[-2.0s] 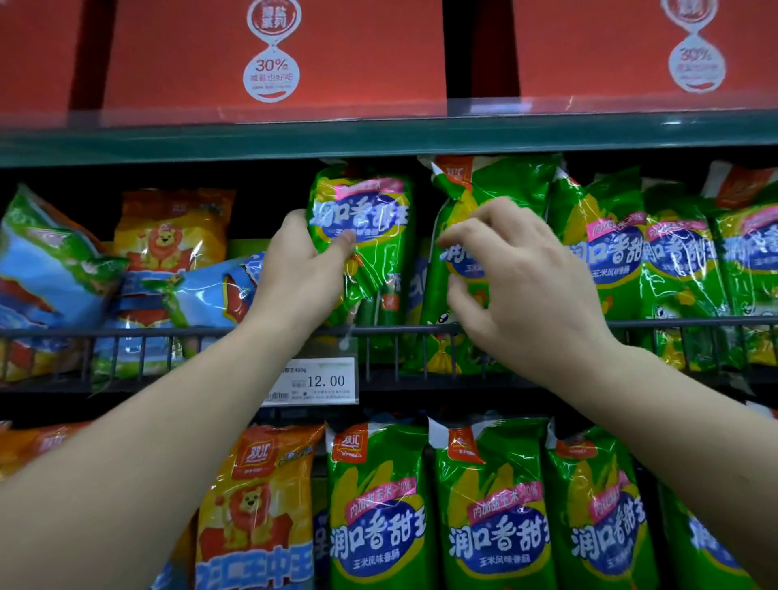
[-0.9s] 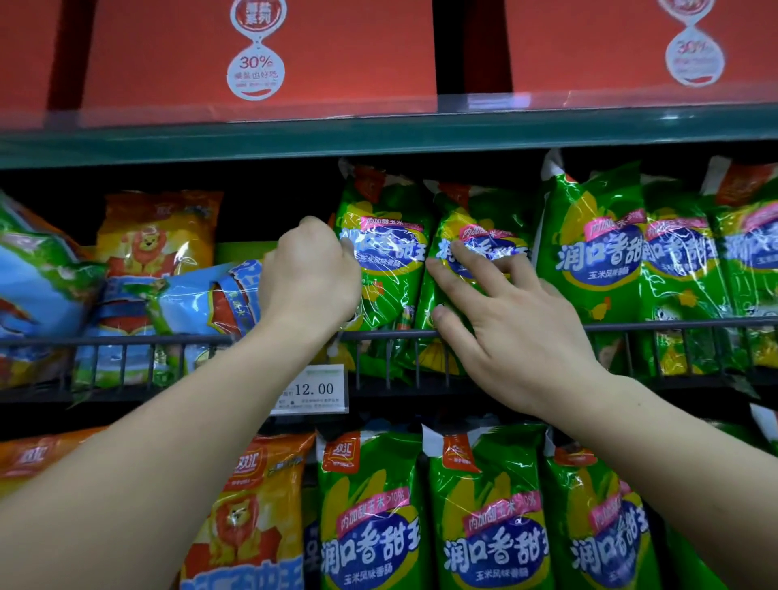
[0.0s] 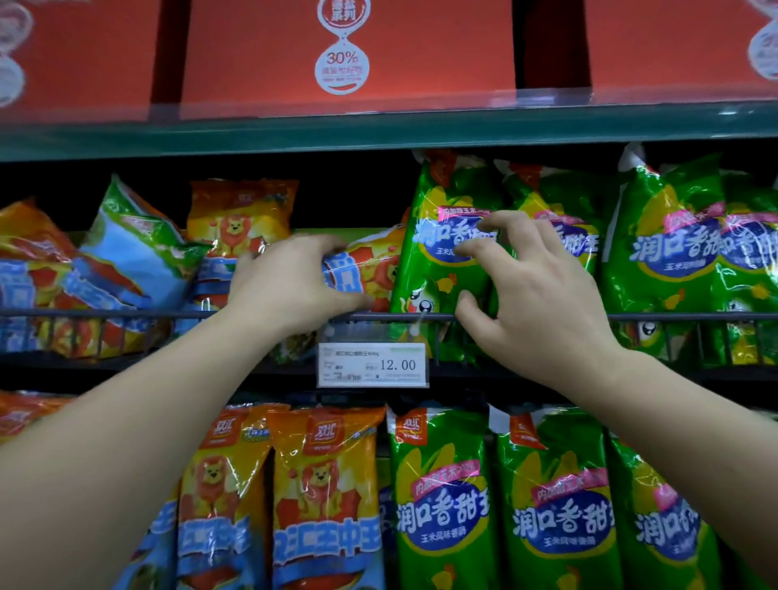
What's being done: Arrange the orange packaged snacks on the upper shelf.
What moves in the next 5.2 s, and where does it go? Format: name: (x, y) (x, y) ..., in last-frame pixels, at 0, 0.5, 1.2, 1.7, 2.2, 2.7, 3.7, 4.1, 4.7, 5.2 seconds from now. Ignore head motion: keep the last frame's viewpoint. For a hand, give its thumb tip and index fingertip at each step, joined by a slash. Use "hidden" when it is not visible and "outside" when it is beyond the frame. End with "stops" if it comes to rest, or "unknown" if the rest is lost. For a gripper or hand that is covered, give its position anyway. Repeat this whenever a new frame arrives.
orange and blue lion sausage pack: (331, 280) (325, 274) (326, 248) (331, 240) (336, 264) (341, 268) (339, 269) (332, 273) stops
orange and blue lion sausage pack: (122, 274) (122, 274) (122, 274) (122, 274) (122, 274) (122, 274) (122, 274) (122, 274) (156, 271) (164, 270)
left hand: (376, 295)/(347, 240) (365, 275)/(324, 241) (326, 224)/(282, 230) (329, 202)/(293, 223) (323, 220)/(296, 228) (337, 228)/(322, 232) (302, 257)/(288, 241) (232, 281)/(223, 261) (131, 274)/(100, 226) (131, 266)/(119, 239)
right hand: (464, 290)/(467, 249) (415, 295)/(414, 247) (353, 286)/(352, 226) (337, 284)/(347, 209) (341, 287)/(345, 236) (345, 290)/(361, 253) (352, 296)/(370, 260) (349, 296)/(367, 258) (267, 281)/(316, 250) (226, 273)/(261, 224)

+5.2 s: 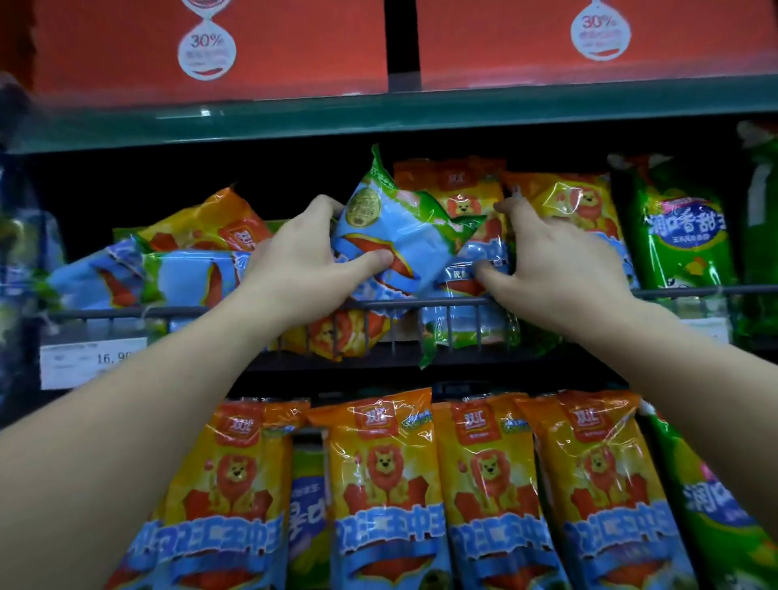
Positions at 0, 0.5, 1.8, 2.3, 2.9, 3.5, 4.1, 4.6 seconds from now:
orange and blue lion sausage pack: (379, 259) (357, 256) (364, 249) (430, 230) (447, 237) (544, 167) (481, 193) (423, 198)
left hand: (394, 253)/(356, 225) (360, 213)/(317, 223) (359, 190)/(335, 202) (440, 210)/(432, 169) (418, 223)/(372, 183) (444, 234)/(391, 227) (494, 193)/(440, 195) (432, 192)/(388, 170)
right hand: (476, 257)/(503, 204) (453, 253)/(474, 183) (394, 213)/(420, 131) (446, 227)/(454, 155) (494, 250)/(516, 207) (576, 210)/(605, 204) (512, 252)/(509, 244) (529, 206)/(515, 212)

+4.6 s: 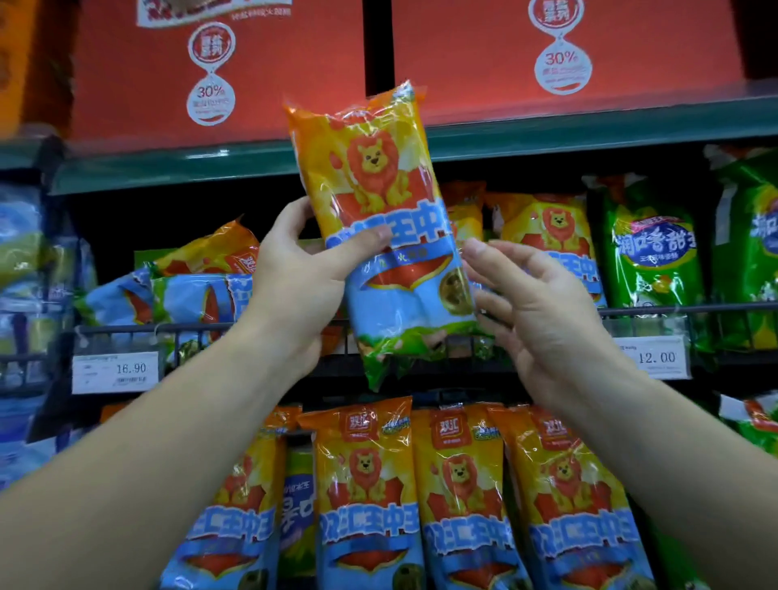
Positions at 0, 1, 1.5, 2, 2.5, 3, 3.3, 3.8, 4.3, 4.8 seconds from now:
orange and blue lion sausage pack: (387, 231) (351, 210) (343, 234) (351, 261) (350, 268) (353, 275) stops
left hand: (390, 228)/(357, 206) (348, 222)/(325, 189) (335, 249)/(322, 220) (350, 260)/(323, 223) (356, 266)/(340, 238) (360, 276)/(343, 257) (361, 273)/(340, 249) (311, 251)/(291, 226) (266, 296)/(257, 266) (281, 306)/(271, 260)
right hand: (463, 245)/(471, 242) (363, 225)/(385, 197) (348, 242)/(372, 218) (352, 259)/(384, 241) (359, 267)/(395, 191) (365, 271)/(352, 214) (365, 279)/(356, 211) (367, 279)/(356, 215) (365, 278)/(359, 218) (363, 278)/(361, 223)

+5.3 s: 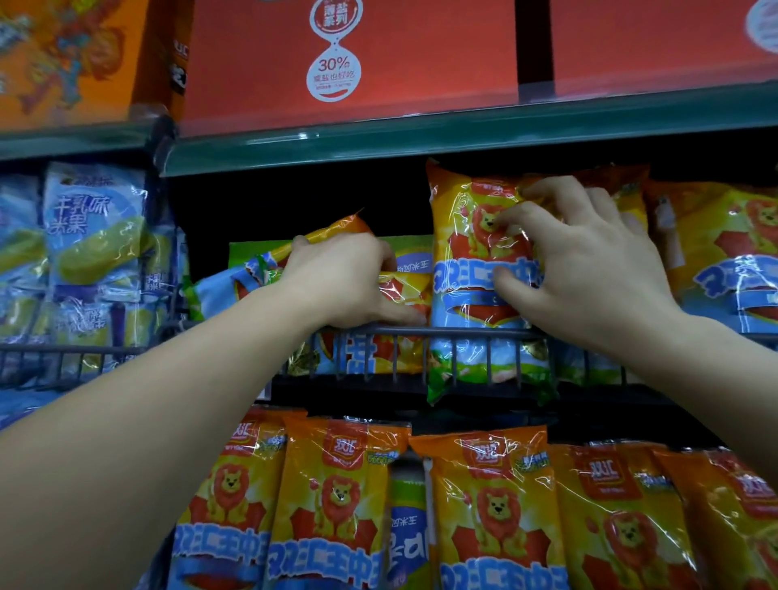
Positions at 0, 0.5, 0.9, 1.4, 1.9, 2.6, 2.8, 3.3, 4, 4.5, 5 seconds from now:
orange and blue lion sausage pack: (355, 319) (353, 314) (345, 280) (350, 259) (387, 271) (382, 271) (380, 272) (383, 272) (385, 272) (383, 274) (394, 273)
orange and blue lion sausage pack: (277, 264) (277, 264) (277, 264) (277, 264) (277, 264) (277, 264) (277, 264) (282, 308) (288, 312) (280, 296) (284, 281)
left hand: (430, 318)/(393, 266) (437, 300)/(402, 269) (406, 230)/(361, 224) (370, 184)/(340, 218) (376, 191)/(358, 213) (382, 213)/(347, 236) (387, 222)/(332, 237) (308, 256)/(306, 266) (334, 300)/(323, 272) (323, 281)/(303, 268) (307, 253)/(286, 247)
right hand: (494, 266)/(503, 219) (500, 267)/(515, 216) (503, 268)/(516, 216) (496, 269)/(514, 218) (496, 268)/(515, 217) (494, 268)/(512, 213) (493, 270)/(510, 214) (496, 274)/(511, 217) (361, 294)/(370, 224) (342, 289)/(345, 213) (350, 285)/(360, 215)

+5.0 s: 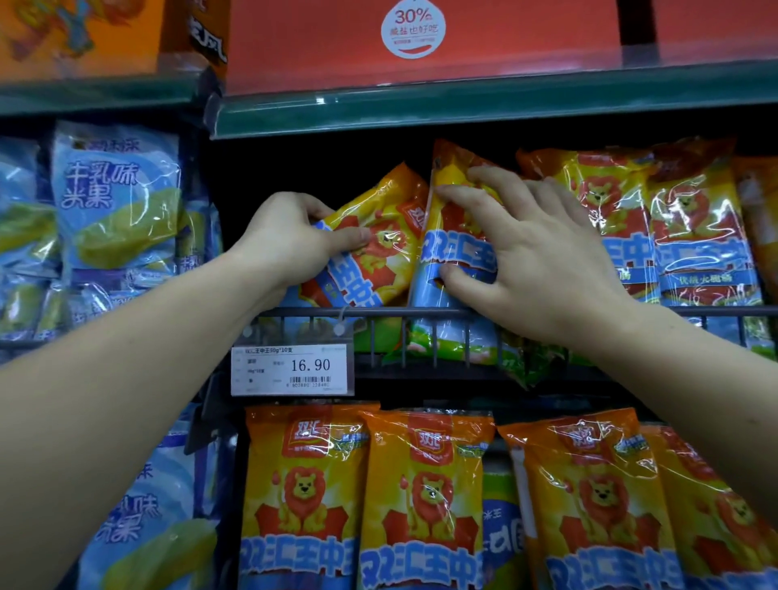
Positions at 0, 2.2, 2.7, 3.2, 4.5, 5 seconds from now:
orange and blue lion sausage pack: (468, 253) (457, 259) (451, 261) (454, 263) hidden hidden
orange and blue lion sausage pack: (350, 262) hidden hidden (327, 260) stops
right hand: (443, 264)/(446, 187) (437, 271)/(420, 197) (429, 278)/(405, 204) (411, 265)/(395, 198) (570, 276)/(553, 198) (560, 274)/(559, 187)

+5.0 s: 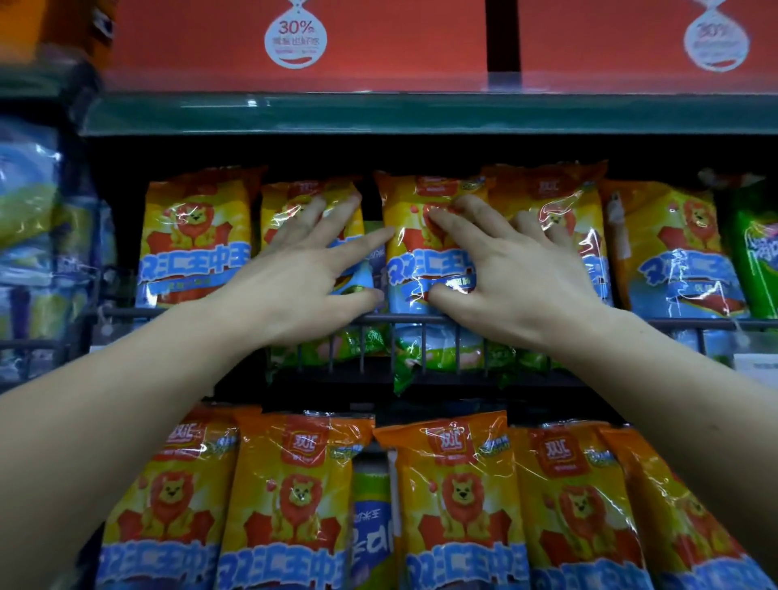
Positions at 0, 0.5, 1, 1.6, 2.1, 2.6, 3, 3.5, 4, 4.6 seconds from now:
right hand: (422, 282)/(433, 200) (408, 274)/(431, 196) (415, 245)/(433, 198) (417, 254)/(436, 198) (448, 269)/(477, 202) (464, 265)/(492, 191) (458, 264)/(483, 194) (451, 280)/(477, 211) stops

